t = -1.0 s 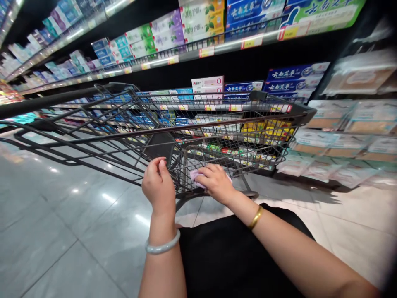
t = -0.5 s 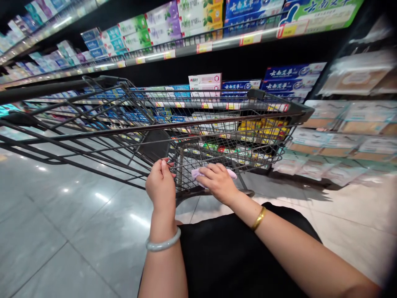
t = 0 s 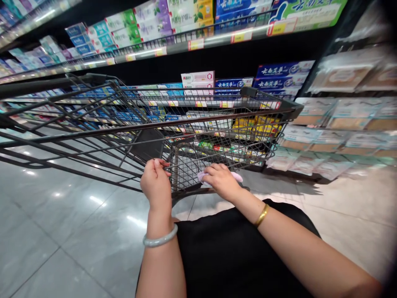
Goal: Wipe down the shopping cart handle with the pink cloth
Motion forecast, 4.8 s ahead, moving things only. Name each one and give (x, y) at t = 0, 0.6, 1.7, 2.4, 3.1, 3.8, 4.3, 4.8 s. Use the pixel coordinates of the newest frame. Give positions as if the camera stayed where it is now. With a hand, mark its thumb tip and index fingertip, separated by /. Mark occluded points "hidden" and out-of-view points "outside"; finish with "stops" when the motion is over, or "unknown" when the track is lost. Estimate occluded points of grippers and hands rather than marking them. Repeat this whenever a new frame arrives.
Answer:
pink cloth: (203, 176) (206, 168) (94, 151) (91, 166) (140, 164) (164, 177) (165, 183) (184, 183)
black wire shopping cart: (174, 132) (170, 134) (169, 135) (170, 136) (167, 135) (165, 139) stops
left hand: (156, 161)/(164, 164) (158, 161)/(166, 165) (147, 167)/(147, 166) (129, 170)/(126, 171) (133, 171)/(138, 174) stops
right hand: (204, 179)/(202, 177) (210, 172)/(203, 169) (101, 158)/(92, 154) (95, 171)/(91, 166) (143, 165)/(138, 162) (168, 184)/(163, 182) (170, 190)/(166, 188) (187, 185)/(183, 183)

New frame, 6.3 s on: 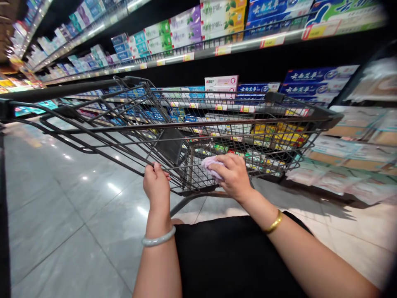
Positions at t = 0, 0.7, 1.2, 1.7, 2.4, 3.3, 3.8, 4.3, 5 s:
pink cloth: (211, 166) (221, 156) (223, 154) (232, 147) (173, 161) (154, 148) (176, 158) (191, 155) (205, 178)
black wire shopping cart: (192, 137) (192, 135) (193, 135) (203, 138) (224, 153) (222, 163) (224, 162) (230, 162) (224, 166)
left hand: (157, 163)/(161, 167) (156, 163)/(159, 168) (157, 163)/(159, 168) (161, 166)/(163, 171) (156, 191)/(165, 192) outside/(22, 134) outside/(25, 137) outside/(12, 138) outside/(28, 133)
right hand: (217, 169)/(211, 165) (226, 160)/(220, 154) (226, 159)/(220, 153) (231, 154)/(228, 146) (178, 168)/(163, 161) (68, 208)/(86, 202) (108, 204)/(100, 205) (127, 192)/(116, 191) (157, 205)/(151, 206)

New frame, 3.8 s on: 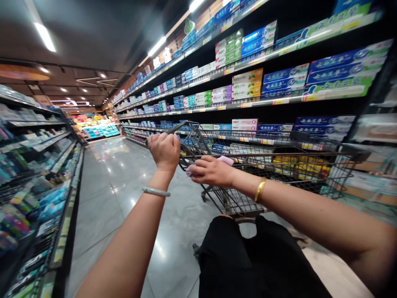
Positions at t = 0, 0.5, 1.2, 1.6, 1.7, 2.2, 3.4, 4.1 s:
pink cloth: (225, 161) (232, 160) (237, 175) (232, 175) (236, 180) (238, 179) (251, 203) (253, 195)
black wire shopping cart: (248, 164) (252, 165) (248, 166) (242, 169) (244, 171) (246, 168) stops
left hand: (175, 135)/(175, 146) (175, 135)/(173, 146) (176, 134)/(176, 145) (177, 132)/(175, 145) (176, 132)/(175, 144) (177, 129)/(173, 136) (176, 128)/(173, 140) (177, 130)/(173, 140)
right hand: (195, 177)/(190, 178) (202, 174)/(197, 173) (210, 186)/(207, 187) (205, 186)/(202, 186) (209, 192)/(207, 193) (210, 192)/(206, 193) (229, 215)/(225, 214) (229, 210)/(225, 206)

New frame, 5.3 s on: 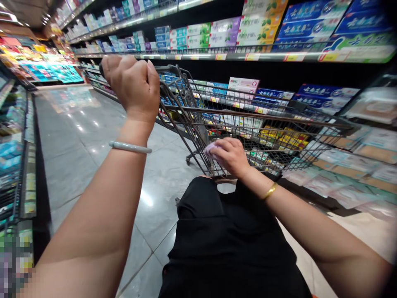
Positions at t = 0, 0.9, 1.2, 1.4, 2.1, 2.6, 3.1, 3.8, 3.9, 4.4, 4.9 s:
pink cloth: (211, 150) (190, 120) (196, 121) (203, 121) (182, 111) (183, 108) (187, 109) (181, 110) (169, 96) (185, 102) (165, 108)
black wire shopping cart: (239, 128) (240, 128) (242, 127) (248, 130) (240, 127) (233, 129) (232, 133) (239, 129) (238, 128) (236, 126) (236, 125)
left hand: (152, 62)/(152, 84) (153, 69)/(146, 91) (153, 69)/(143, 91) (153, 69)/(141, 89) (152, 68)/(148, 91) (149, 67)/(151, 90) (152, 69)/(151, 90) (146, 67)/(153, 89) (140, 64)/(151, 84) (113, 57)/(134, 79) (115, 55)/(134, 79)
right hand: (215, 155)/(211, 152) (197, 113)/(187, 105) (205, 115)/(193, 108) (210, 113)/(200, 107) (186, 98)/(176, 91) (173, 90)/(164, 84) (178, 95)/(173, 89) (177, 94)/(171, 91) (171, 91)/(160, 83) (129, 109)/(131, 114) (160, 105)/(146, 101)

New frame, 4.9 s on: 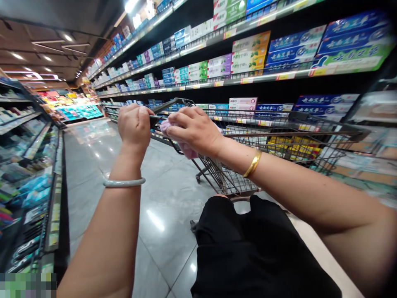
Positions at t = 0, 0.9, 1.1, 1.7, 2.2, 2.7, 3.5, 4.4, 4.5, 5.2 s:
pink cloth: (180, 139) (199, 166) (199, 162) (205, 173) (218, 175) (244, 164) (252, 156) (247, 152) (235, 150) (291, 135)
left hand: (142, 107)/(154, 119) (142, 108)/(153, 119) (143, 108)/(152, 119) (205, 140)/(208, 129) (224, 135)/(223, 135) (223, 134)/(220, 136) (226, 134)/(222, 137) (227, 134)/(223, 138) (226, 134)/(221, 138) (222, 137)/(219, 137)
right hand: (176, 138)/(164, 136) (201, 174)/(196, 173) (203, 172)/(197, 169) (206, 179)/(202, 176) (219, 176)/(216, 173) (250, 166)/(247, 159) (252, 162)/(251, 154) (247, 156)/(249, 145) (239, 152)/(238, 142) (287, 137)/(297, 126)

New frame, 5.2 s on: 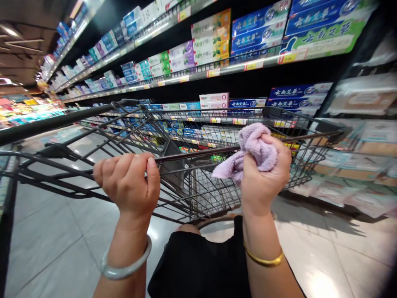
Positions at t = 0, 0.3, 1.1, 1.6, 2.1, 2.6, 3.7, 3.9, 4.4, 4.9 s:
pink cloth: (251, 151) (222, 161) (219, 163) (210, 166) (210, 169) (237, 162) (231, 164) (224, 165) (194, 164) (152, 181)
black wire shopping cart: (195, 164) (196, 165) (194, 166) (192, 165) (191, 166) (191, 167) (190, 167) (188, 168) (166, 170) (132, 183)
left hand: (151, 162)/(153, 161) (151, 162)/(152, 162) (151, 161)/(151, 160) (151, 161)/(152, 158) (150, 162)/(149, 159) (151, 167)/(146, 160) (150, 165)/(147, 161) (141, 166)/(137, 163) (113, 176)/(112, 172) (92, 192)/(89, 188)
right hand: (248, 153)/(258, 139) (225, 163)/(225, 152) (224, 166)/(223, 155) (214, 170)/(211, 159) (216, 171)/(212, 160) (238, 162)/(243, 150) (236, 164)/(240, 152) (227, 165)/(227, 155) (199, 168)/(192, 159) (164, 184)/(152, 176)

